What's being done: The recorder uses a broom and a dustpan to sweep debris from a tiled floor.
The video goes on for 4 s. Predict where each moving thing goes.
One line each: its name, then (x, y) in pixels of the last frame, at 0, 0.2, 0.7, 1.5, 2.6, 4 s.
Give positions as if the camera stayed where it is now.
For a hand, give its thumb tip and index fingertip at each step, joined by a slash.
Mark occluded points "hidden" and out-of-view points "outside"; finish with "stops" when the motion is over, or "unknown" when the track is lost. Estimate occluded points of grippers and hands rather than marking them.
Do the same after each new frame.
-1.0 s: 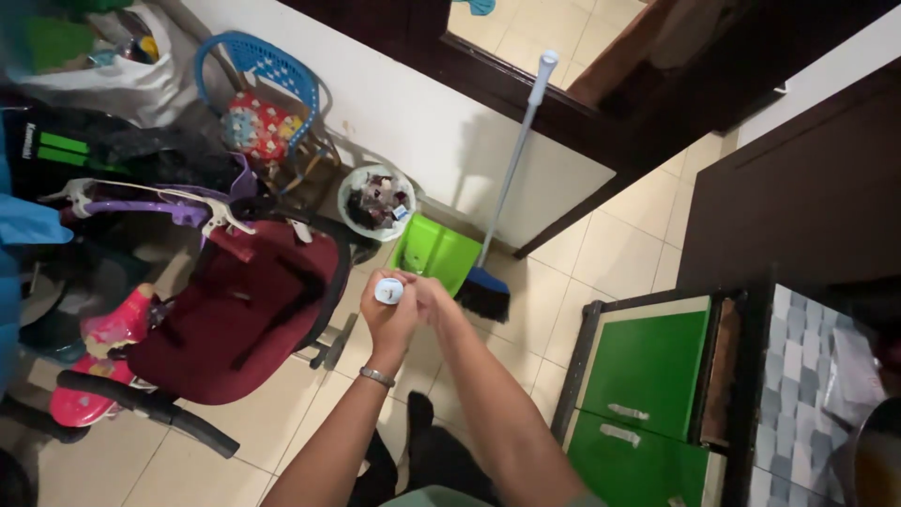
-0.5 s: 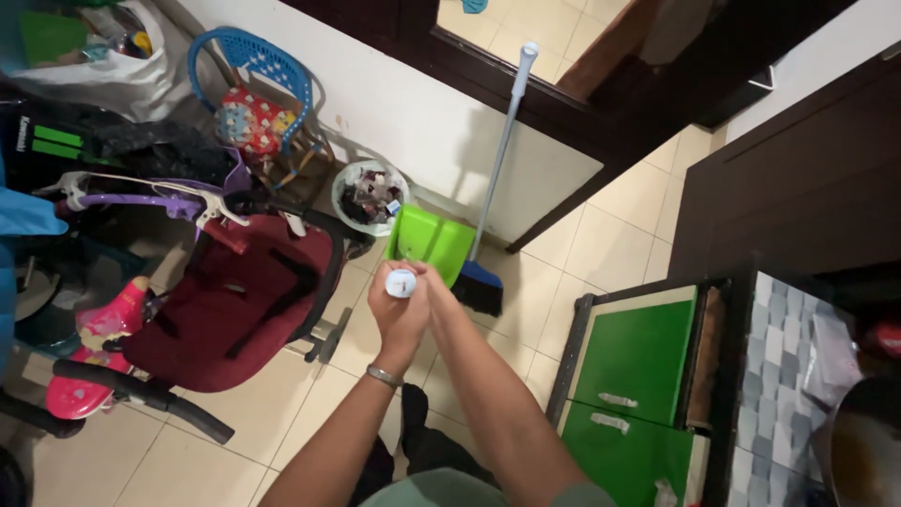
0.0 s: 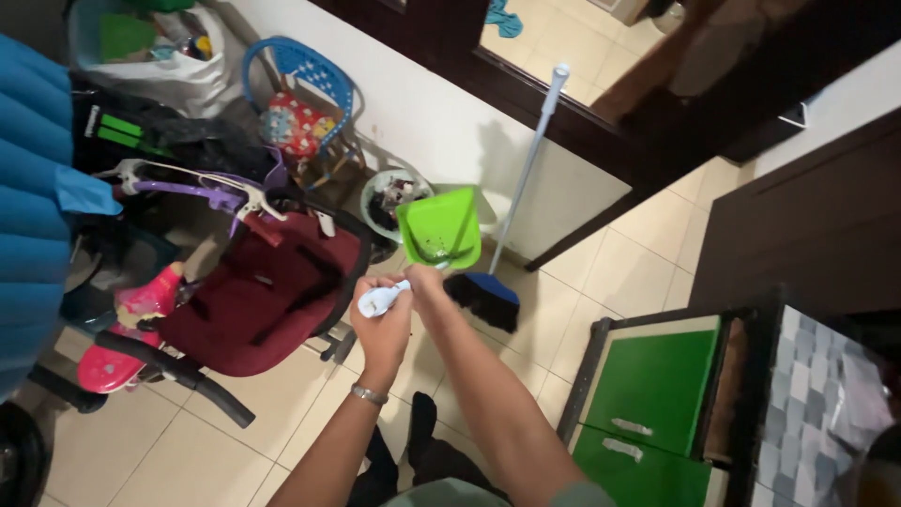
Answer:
green dustpan with long pale blue handle: (441, 231) (426, 210) (419, 212) (395, 188) (409, 196) (451, 233)
left hand: (407, 290)/(393, 287) (389, 299)/(372, 294) (363, 284)/(361, 277) (339, 366)/(341, 347) (372, 344)/(372, 341) (481, 174)/(487, 191)
right hand: (400, 274)/(405, 276) (396, 274)/(398, 277) (396, 284)/(405, 281) (357, 311)/(379, 289) (392, 287)/(409, 271) (496, 178)/(513, 186)

